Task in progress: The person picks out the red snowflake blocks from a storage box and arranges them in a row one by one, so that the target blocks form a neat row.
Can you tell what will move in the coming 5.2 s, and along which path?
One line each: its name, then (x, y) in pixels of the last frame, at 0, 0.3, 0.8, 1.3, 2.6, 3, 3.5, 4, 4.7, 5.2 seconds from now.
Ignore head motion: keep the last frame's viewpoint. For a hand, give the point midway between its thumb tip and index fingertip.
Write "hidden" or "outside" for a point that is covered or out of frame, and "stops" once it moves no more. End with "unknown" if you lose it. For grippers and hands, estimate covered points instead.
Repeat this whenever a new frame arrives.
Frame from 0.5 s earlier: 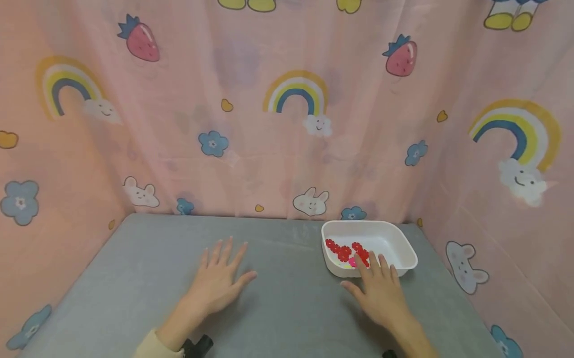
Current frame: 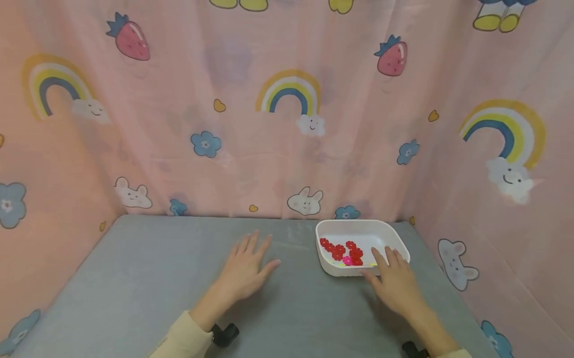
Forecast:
white plastic storage box: (362, 247) (362, 247) (362, 247) (362, 248) (334, 248) (314, 250) (294, 252) (275, 255) (250, 267) (238, 276)
left hand: (283, 248) (300, 244) (323, 239) (333, 243) (302, 240) (281, 242) (261, 243) (241, 245) (217, 258) (206, 268)
right hand: (374, 260) (390, 252) (402, 243) (405, 245) (381, 249) (364, 252) (345, 255) (327, 258) (302, 270) (295, 273)

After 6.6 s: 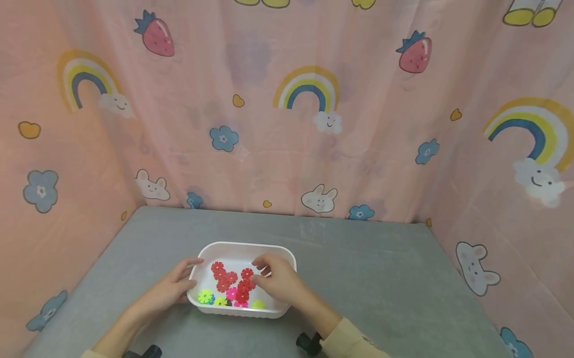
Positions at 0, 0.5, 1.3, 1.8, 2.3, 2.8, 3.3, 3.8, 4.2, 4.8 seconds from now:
red snowflake block: (249, 283) (248, 282) (246, 283) (249, 278) (261, 267) (283, 246) (295, 238) (302, 239) (301, 246) (302, 247)
right hand: (260, 272) (251, 282) (252, 285) (254, 282) (267, 266) (291, 244) (304, 235) (309, 236) (310, 241) (313, 241)

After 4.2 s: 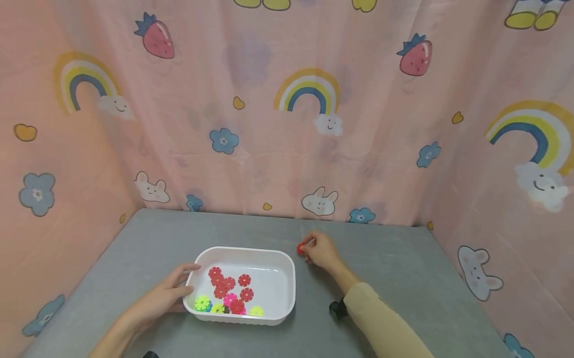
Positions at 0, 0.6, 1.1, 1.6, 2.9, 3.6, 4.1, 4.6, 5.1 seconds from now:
red snowflake block: (247, 294) (247, 294) (247, 294) (247, 294) (245, 295) (244, 295) (244, 292) (248, 288) (273, 268)
right hand: (310, 245) (313, 245) (311, 237) (290, 242) (253, 293) (253, 296) (253, 290) (257, 283) (282, 264)

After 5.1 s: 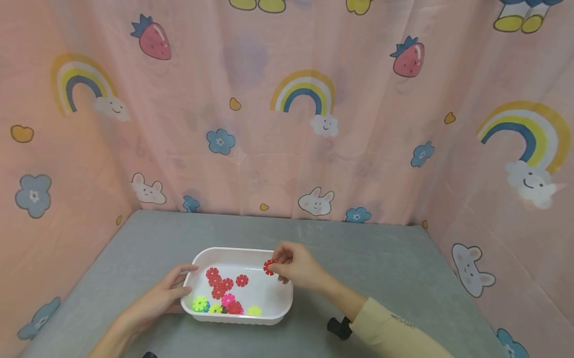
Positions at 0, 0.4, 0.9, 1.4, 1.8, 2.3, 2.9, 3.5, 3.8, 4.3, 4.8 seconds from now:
red snowflake block: (270, 267) (290, 252) (308, 239) (310, 247) stops
right hand: (279, 264) (300, 248) (318, 237) (319, 244) (321, 245) (323, 238) (295, 239) (262, 264) (251, 279) (244, 298) (240, 304)

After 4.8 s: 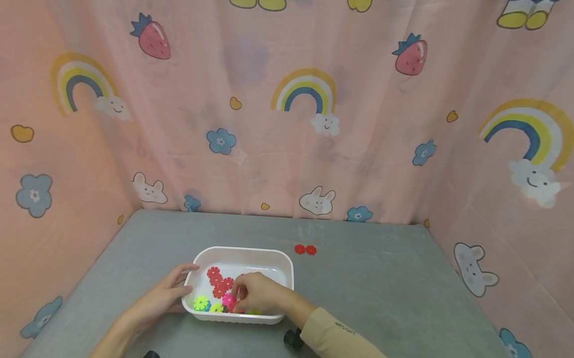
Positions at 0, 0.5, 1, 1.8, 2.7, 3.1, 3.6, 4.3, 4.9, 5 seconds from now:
red snowflake block: (234, 308) (234, 307) (236, 297) (270, 262) (316, 239) (323, 246) (322, 250) stops
right hand: (242, 304) (244, 305) (246, 295) (278, 260) (325, 237) (331, 245) (332, 247) (314, 235) (281, 248) (276, 251)

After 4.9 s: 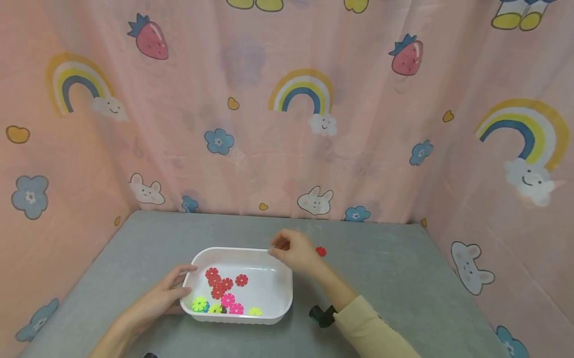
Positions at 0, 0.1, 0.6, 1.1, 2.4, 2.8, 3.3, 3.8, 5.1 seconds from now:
red snowflake block: (241, 280) (241, 280) (241, 280) (241, 280) (243, 286) (254, 269) (277, 254) (308, 243) (332, 249)
right hand: (279, 248) (274, 251) (255, 271) (251, 278) (251, 286) (261, 267) (287, 252) (317, 243) (341, 248)

